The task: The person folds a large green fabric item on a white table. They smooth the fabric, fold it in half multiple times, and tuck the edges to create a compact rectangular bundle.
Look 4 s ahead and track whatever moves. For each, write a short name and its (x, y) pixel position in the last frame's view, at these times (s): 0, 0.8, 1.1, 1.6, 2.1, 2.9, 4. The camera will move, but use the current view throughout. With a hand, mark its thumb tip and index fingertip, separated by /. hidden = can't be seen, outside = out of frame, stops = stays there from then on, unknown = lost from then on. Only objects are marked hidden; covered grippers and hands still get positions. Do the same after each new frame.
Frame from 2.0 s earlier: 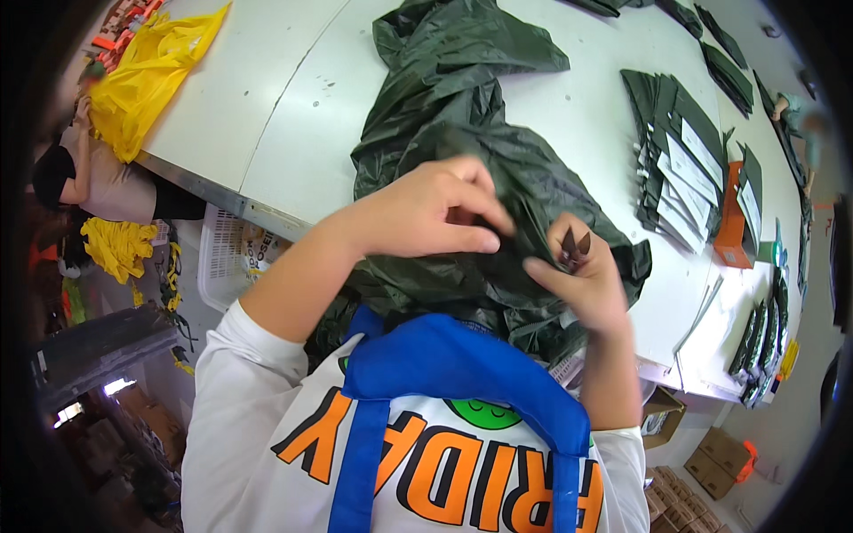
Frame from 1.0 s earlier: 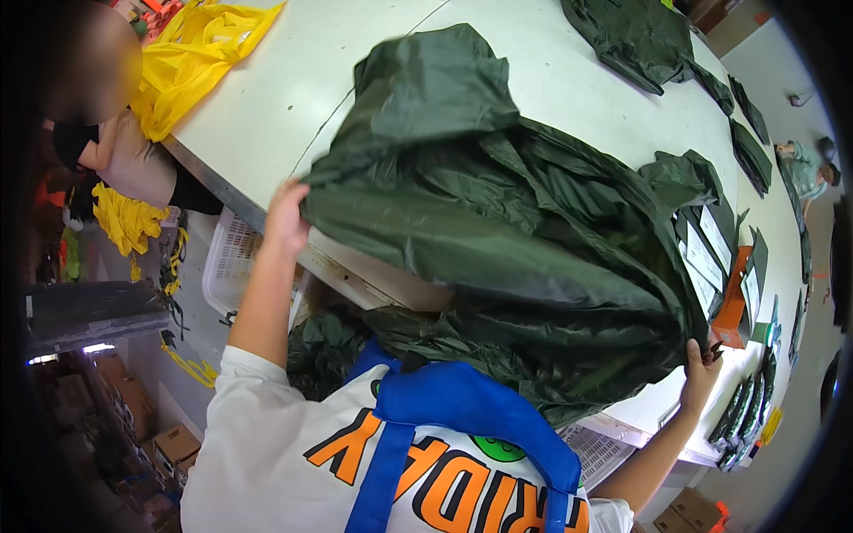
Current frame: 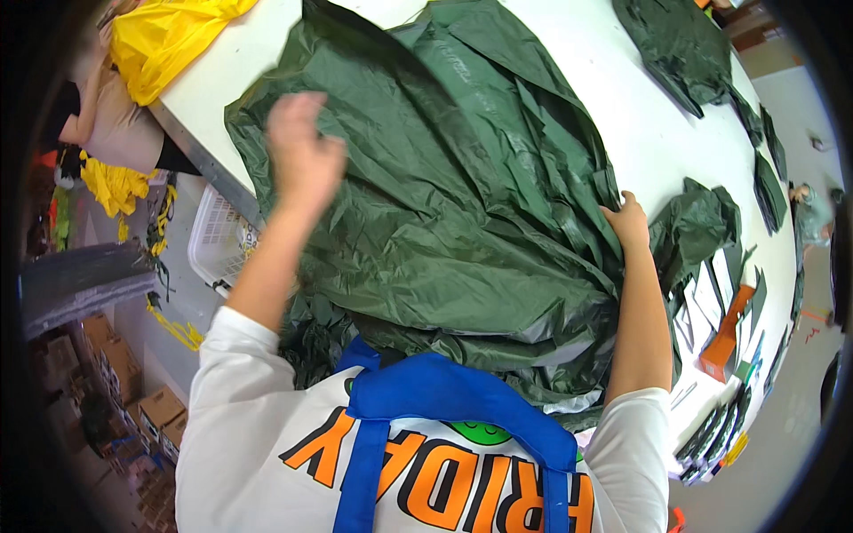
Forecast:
dark green raincoat: (446, 213) (492, 228) (496, 210) (489, 199) (481, 199) (498, 202) (469, 277)
metal thread snips: hidden (702, 295) (679, 327) (659, 327) (623, 328) (677, 354) (658, 221)
left hand: (331, 137)/(318, 94) (517, 134)/(525, 109) (468, 71)/(463, 62) (451, 59)/(450, 46) (594, 264)/(595, 233) (555, 77)/(558, 87) (553, 208)/(568, 215)
right hand: (603, 207)/(624, 193) (684, 296)/(679, 293) (666, 321)/(663, 317) (697, 326)/(693, 320) (603, 309)/(610, 312) (683, 352)/(657, 341) (617, 245)/(664, 190)

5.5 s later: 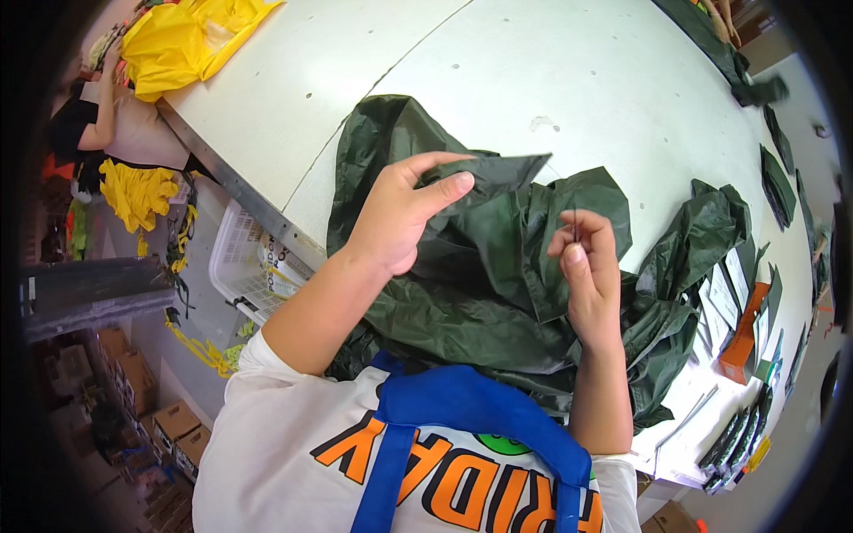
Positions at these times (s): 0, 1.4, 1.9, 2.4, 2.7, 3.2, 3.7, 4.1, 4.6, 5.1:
dark green raincoat: (486, 273) (512, 295) (480, 275) (452, 259) (478, 270) (543, 246) (475, 218) (457, 236) (452, 238) (450, 250)
metal thread snips: (576, 229) (618, 349) (612, 340) (581, 329) (633, 254) (556, 250) (483, 248) (500, 235) (515, 247) (531, 260)
left hand: (472, 179)/(475, 164) (520, 253)/(534, 234) (556, 311)/(553, 302) (543, 327)/(540, 316) (469, 197)/(459, 184) (297, 180)/(274, 164) (339, 230)/(320, 195) (434, 292)/(418, 266) (430, 281)/(430, 259) (433, 296)/(428, 294)
right hand: (565, 244)/(563, 224) (607, 350)/(612, 334) (579, 334)/(582, 336) (553, 339)/(554, 279) (605, 270)/(605, 268) (835, 249)/(832, 236) (477, 262)/(476, 251) (476, 265)/(474, 266) (483, 272)/(481, 271) (492, 289)/(487, 283)

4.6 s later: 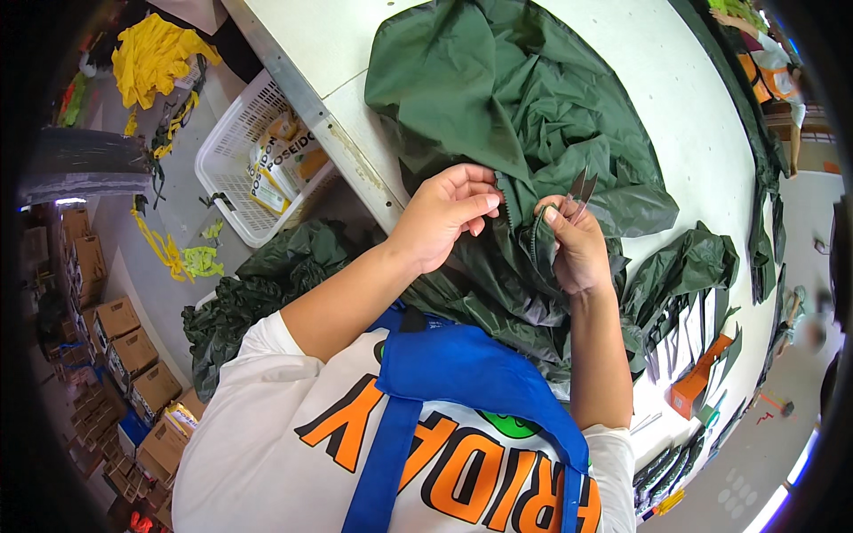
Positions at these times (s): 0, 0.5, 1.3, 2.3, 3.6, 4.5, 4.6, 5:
dark green raincoat: (526, 167) (538, 171) (564, 189) (569, 248) (558, 227) (548, 213) (546, 212) (568, 240)
metal thread snips: (580, 196) (598, 210) (613, 258) (621, 400) hidden (616, 219) (613, 233) (601, 276)
left hand: (493, 199)/(495, 180) (516, 205)/(515, 200) (558, 257)/(561, 248) (533, 11)/(535, 32) (474, 39)/(510, 22) (538, 61)/(572, 53) (602, 76)/(604, 69) outside
right hand: (545, 208)/(539, 208) (555, 224)/(549, 218) (578, 252)/(591, 253) (607, 400)/(616, 396) (600, 400)/(625, 394) (593, 211)/(574, 198) (590, 143)/(568, 150) (586, 273)/(593, 286)

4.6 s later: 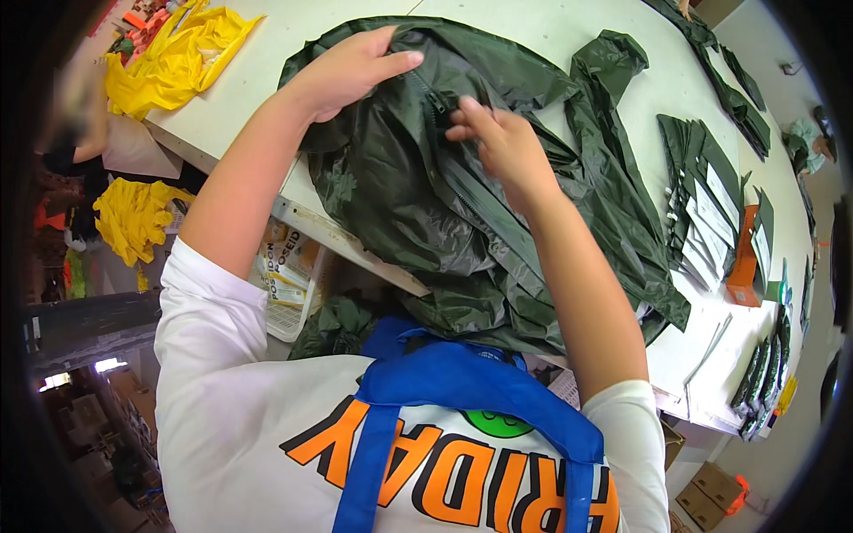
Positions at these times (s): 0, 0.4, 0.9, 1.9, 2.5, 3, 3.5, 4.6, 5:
dark green raincoat: (460, 187) (500, 198) (505, 231) (491, 231) (502, 237) (488, 232) stops
metal thread snips: (538, 170) (568, 215) (654, 318) (625, 298) (592, 271) (558, 245) (561, 240) (443, 311) (482, 302)
left hand: (422, 57)/(434, 47) outside (317, 78)/(319, 44) (553, 267)/(548, 258) (470, 237)/(493, 210) (472, 190)/(475, 183) (465, 195)/(463, 189) (455, 222)/(451, 223) (460, 234)/(453, 226)
right hand: (460, 111)/(455, 128) (550, 220)/(567, 229) (638, 317)/(642, 322) (615, 312)/(620, 312) (588, 275)/(586, 261) (547, 249)/(553, 244) (551, 250)/(559, 248) (455, 303)/(443, 283) (473, 281)/(475, 268)

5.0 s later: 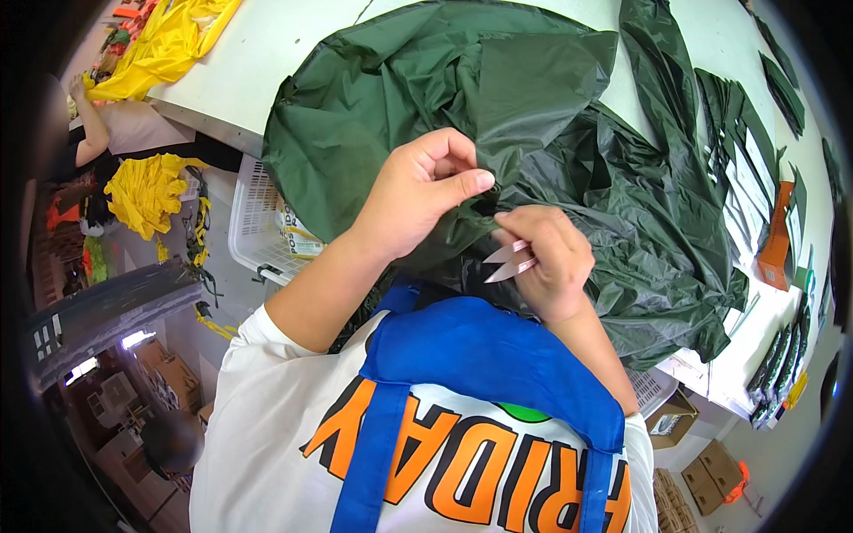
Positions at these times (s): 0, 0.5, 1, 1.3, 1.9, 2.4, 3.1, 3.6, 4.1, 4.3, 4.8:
dark green raincoat: (513, 173) (514, 194) (514, 203) (529, 198) (533, 196) (533, 198) (524, 192) (484, 166) (477, 159) (468, 158) (440, 144)
metal thread snips: (512, 260) (505, 305) (523, 305) (577, 275) (562, 245) (503, 311) (559, 289) (574, 269) (633, 274) (641, 268) (652, 255)
left hand: (486, 178)/(477, 170) (497, 187)/(491, 181) (495, 219)/(528, 217) (517, 237)/(559, 216) (527, 244)/(564, 209) (528, 211)/(544, 184) (525, 243)/(526, 221) (510, 250)/(518, 208) (280, 137)/(282, 136) (292, 126)/(292, 125) (260, 101)/(272, 68)
right hand: (501, 234)/(504, 219) (506, 268)/(513, 260) (516, 276)/(522, 268) (552, 284)/(573, 252) (571, 262)/(588, 239) (519, 294)/(509, 275) (542, 251)/(557, 249) (557, 257)/(562, 252) (608, 270)/(617, 268) (615, 268)/(625, 267) (626, 258)/(632, 252)

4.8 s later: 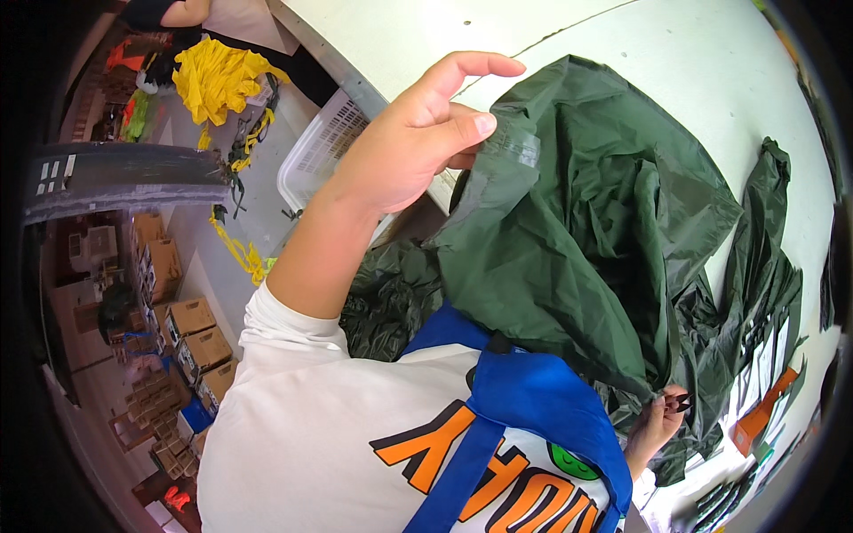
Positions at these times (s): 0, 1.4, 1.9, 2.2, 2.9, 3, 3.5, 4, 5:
dark green raincoat: (606, 260) (640, 327) (658, 326) (660, 346) (658, 329) (695, 353) (632, 255) (617, 255) hidden
metal thread snips: (677, 404) (764, 267) (808, 276) (819, 268) (754, 403) (744, 417) (692, 470) (677, 449) hidden
left hand: (500, 122)/(518, 82) (623, 280)/(618, 242) (526, 314)/(523, 303) (571, 281)/(556, 287) (372, 7)/outside outside (540, 33)/(534, 1) (453, 100)/(457, 101) unknown
right hand: (659, 398)/(664, 393) (733, 240)/(725, 244) (796, 243)/(789, 260) (817, 246)/(805, 224) (643, 462)/(644, 460) (666, 496)/(668, 489) (702, 460)/(701, 446) (691, 449)/(693, 442) unknown

